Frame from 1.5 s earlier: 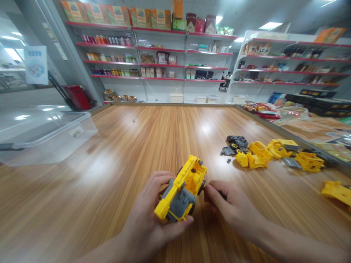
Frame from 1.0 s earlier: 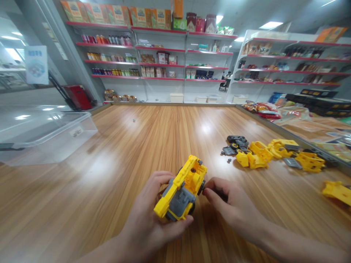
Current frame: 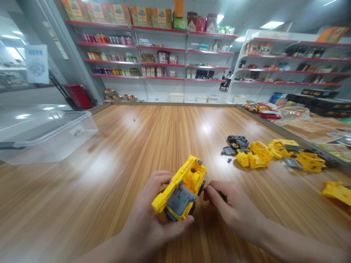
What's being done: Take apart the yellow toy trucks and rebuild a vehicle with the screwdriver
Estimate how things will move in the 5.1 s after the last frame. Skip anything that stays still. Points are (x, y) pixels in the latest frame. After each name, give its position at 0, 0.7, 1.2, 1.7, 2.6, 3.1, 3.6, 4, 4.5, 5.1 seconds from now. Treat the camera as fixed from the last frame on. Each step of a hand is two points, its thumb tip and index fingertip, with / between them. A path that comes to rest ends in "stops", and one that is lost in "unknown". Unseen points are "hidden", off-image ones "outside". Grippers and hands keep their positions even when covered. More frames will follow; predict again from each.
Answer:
yellow toy crane truck: (182, 190) (181, 190) (168, 174) (164, 172) (174, 174) (185, 181) (184, 182) (182, 183) (184, 182) (186, 186)
black screwdriver: (218, 194) (216, 195) (215, 195) (213, 204) (217, 197) (222, 196) (222, 198) (217, 206) (218, 209) (221, 212)
black wheel with yellow hub: (202, 188) (201, 188) (201, 191) (201, 198) stops
black wheel with yellow hub: hidden hidden hidden hidden hidden (208, 188) (204, 190) (200, 183) (201, 182) (203, 188)
left hand: (185, 214)/(177, 182) (187, 214)/(179, 184) (176, 192)/(165, 171) (175, 185)/(164, 169) (168, 174)/(169, 163) (171, 174)/(185, 176) (177, 180)/(181, 167) (173, 171)/(189, 177) (175, 173)/(192, 184) (178, 180)/(190, 182)
right hand: (207, 188)/(208, 205) (201, 196)/(204, 183) (207, 200)/(204, 192) (211, 207)/(200, 196) (204, 195)/(200, 183) (203, 193)/(208, 195) (206, 195)/(206, 200) (207, 190)/(206, 211) (207, 188)/(201, 206) (209, 192)/(203, 210)

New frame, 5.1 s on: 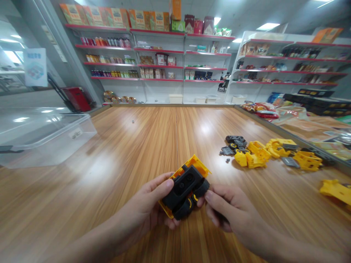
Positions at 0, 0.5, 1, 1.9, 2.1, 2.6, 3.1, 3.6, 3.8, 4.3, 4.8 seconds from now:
yellow toy crane truck: (184, 186) (184, 186) (184, 186) (182, 185) (182, 184) (183, 186) (174, 174) (173, 172) (172, 172) (163, 164) (177, 171)
black screwdriver: (218, 212) (221, 199) (219, 207) (218, 207) (218, 212) (218, 206) (217, 198) (214, 206) (213, 209) (211, 216) (217, 204)
black wheel with yellow hub: (201, 188) (203, 189) (203, 191) (203, 191) (203, 190) (204, 193) (203, 192) (199, 214) (199, 212) (199, 213) (200, 210)
black wheel with yellow hub: (183, 209) (185, 209) (185, 209) (185, 207) (184, 207) (184, 208) (177, 194) (176, 192) (176, 191) (167, 177) (181, 190)
left hand: (176, 181)/(188, 183) (178, 184)/(182, 176) (179, 185)/(180, 175) (177, 186)/(178, 173) (176, 185)/(176, 172) (178, 186)/(177, 172) (169, 172)/(174, 166) (168, 172)/(170, 163) (168, 171)/(169, 163) (155, 164)/(168, 164) (163, 171)/(182, 179)
right hand: (207, 192)/(201, 210) (208, 192)/(208, 211) (207, 188)/(205, 208) (207, 189)/(204, 206) (204, 192)/(205, 203) (206, 186)/(204, 199) (200, 201)/(205, 193) (210, 222)/(197, 214) (211, 221)/(197, 211) (207, 221)/(200, 218) (202, 204)/(197, 209)

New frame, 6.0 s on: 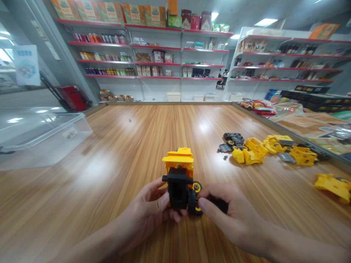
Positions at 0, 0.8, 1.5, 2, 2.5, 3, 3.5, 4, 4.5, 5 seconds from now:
yellow toy crane truck: (178, 180) (181, 180) (181, 183) (185, 181) (186, 178) stops
black wheel with yellow hub: (192, 202) (194, 203) (194, 207) (197, 202) (197, 195) (196, 193) (196, 193) stops
left hand: (174, 196)/(184, 189) (177, 198)/(185, 184) (177, 202)/(187, 190) (177, 196)/(187, 184) (178, 191)/(185, 184) (178, 190)/(183, 182) (178, 191)/(183, 181) (178, 192)/(183, 182) (179, 193)/(183, 178) (179, 191)/(181, 179)
right hand: (200, 201)/(199, 214) (204, 205)/(205, 212) (202, 206)/(209, 231) (203, 203)/(211, 223) (203, 195)/(210, 210) (204, 194)/(208, 207) (203, 195)/(206, 209) (203, 198)/(207, 213) (197, 205)/(195, 196) (198, 205)/(196, 190)

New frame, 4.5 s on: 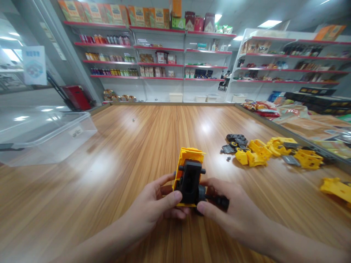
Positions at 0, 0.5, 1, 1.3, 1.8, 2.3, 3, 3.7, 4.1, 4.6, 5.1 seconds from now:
yellow toy crane truck: (190, 178) (190, 176) (191, 176) (193, 179) (190, 177) (189, 176) (172, 161) (167, 161) (160, 166) (169, 179) (175, 181)
black screwdriver: (219, 200) (220, 199) (222, 200) (226, 203) (224, 201) (223, 200) hidden hidden (218, 204) (205, 194) (209, 189)
black wheel with yellow hub: (201, 194) (203, 195) (205, 194) (208, 199) (203, 195) (203, 194) (186, 223) (189, 210) stops
black wheel with yellow hub: hidden hidden hidden hidden hidden hidden (185, 201) (186, 193) stops
left hand: (183, 193)/(187, 178) (184, 190)/(185, 179) (184, 189)/(187, 179) (184, 193)/(189, 178) (183, 191)/(186, 177) (182, 187)/(185, 178) (169, 172)/(173, 171) (163, 174)/(172, 167) (162, 182)/(168, 166) (182, 199)/(184, 180) (171, 195)/(168, 177)
right hand: (201, 206)/(199, 196) (202, 205)/(200, 191) (204, 206)/(203, 191) (208, 213)/(208, 198) (209, 202)/(212, 206) (203, 204)/(204, 192) (208, 231)/(199, 224) (203, 216)/(193, 214) (205, 201)/(193, 196) (204, 206)/(194, 182) (205, 197)/(194, 182)

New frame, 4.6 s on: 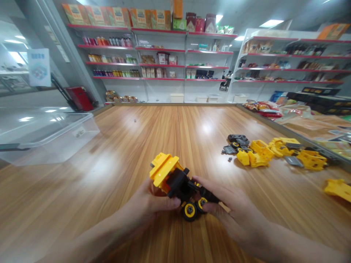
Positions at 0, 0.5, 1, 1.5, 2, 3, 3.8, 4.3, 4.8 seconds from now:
yellow toy crane truck: (171, 179) (176, 182) (170, 199) (170, 206) (169, 205) (173, 154) (175, 154) stops
black screwdriver: (207, 194) (211, 190) (208, 190) (214, 194) (216, 195) (197, 144) (196, 153) (196, 154) (196, 149)
left hand: (184, 199)/(185, 180) (172, 195)/(170, 177) (171, 177)/(182, 187) (177, 180)/(189, 193) (174, 181)/(189, 197) (172, 144)/(181, 150) (175, 145)/(177, 145) stops
right hand: (205, 206)/(195, 182) (206, 198)/(195, 182) (203, 197)/(200, 189) (208, 200)/(205, 202) (208, 197)/(205, 204) (195, 147)/(188, 144) (192, 153)/(192, 158) (191, 154)/(191, 158) (194, 151)/(189, 148)

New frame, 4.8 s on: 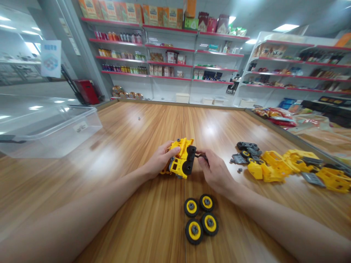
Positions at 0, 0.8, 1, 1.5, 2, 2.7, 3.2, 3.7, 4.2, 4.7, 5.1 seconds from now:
black screwdriver: (203, 156) (206, 158) (206, 159) (206, 159) (206, 159) (206, 160) (206, 163) (206, 163) (207, 163) stops
left hand: (181, 149)/(183, 149) (182, 149)/(183, 149) (181, 149)/(183, 149) (182, 149)/(183, 149) (182, 149)/(184, 149) (182, 149)/(184, 149) (182, 149)/(184, 150) (183, 151)/(185, 150) (182, 150)/(184, 150) (180, 151)/(184, 150) (185, 162)/(185, 151)
right hand: (201, 158)/(196, 154) (202, 157)/(201, 151) (202, 157)/(200, 149) (200, 158)/(201, 149) (202, 156)/(201, 149) (201, 158)/(201, 150) (198, 160)/(199, 154) (199, 160)/(201, 169) (199, 161)/(200, 169) stops

